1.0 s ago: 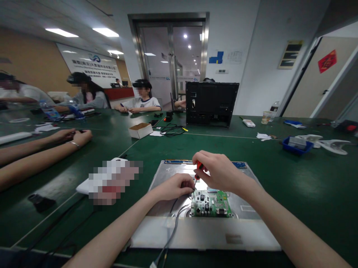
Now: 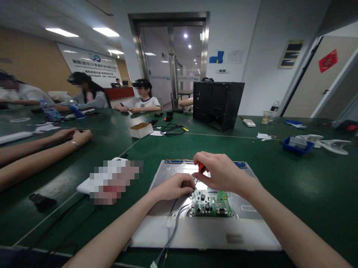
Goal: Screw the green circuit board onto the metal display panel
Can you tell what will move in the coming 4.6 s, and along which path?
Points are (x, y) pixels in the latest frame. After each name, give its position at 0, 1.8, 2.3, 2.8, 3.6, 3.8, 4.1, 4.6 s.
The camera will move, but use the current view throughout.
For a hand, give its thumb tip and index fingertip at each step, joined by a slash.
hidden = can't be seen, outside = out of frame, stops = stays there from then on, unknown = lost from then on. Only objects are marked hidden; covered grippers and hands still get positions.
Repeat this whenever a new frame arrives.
orange and black screwdriver: (200, 170) (203, 221) (200, 218) (207, 168) (198, 164) stops
right hand: (198, 174)/(197, 170) (203, 265)/(208, 265) (194, 244)/(201, 249) (199, 175)/(203, 149) (192, 166)/(189, 156) (189, 170)/(188, 158) (198, 171)/(189, 160) (192, 171)/(189, 161)

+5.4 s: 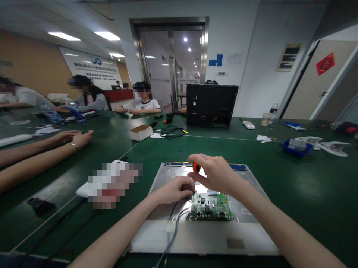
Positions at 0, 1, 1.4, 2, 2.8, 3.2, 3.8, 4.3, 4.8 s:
right hand: (192, 173)/(189, 164) (190, 174)/(192, 169) (198, 176)/(190, 168) (192, 173)/(195, 171) (196, 172)/(190, 167) (190, 175)/(196, 172) (196, 168)/(189, 163) (191, 172)/(197, 170) (198, 174)/(193, 167)

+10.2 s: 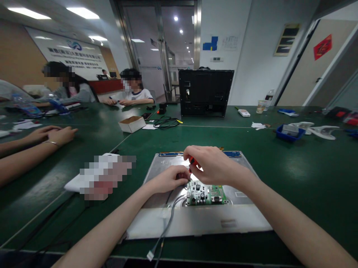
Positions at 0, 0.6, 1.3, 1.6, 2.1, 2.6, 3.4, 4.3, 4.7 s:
right hand: (192, 168)/(185, 162) (193, 170)/(185, 164) (185, 167)/(184, 160) (182, 163)/(189, 160) (188, 161)/(184, 157) (192, 163)/(187, 157) (192, 165)/(188, 158) (188, 163)/(188, 157) (189, 161)/(189, 159)

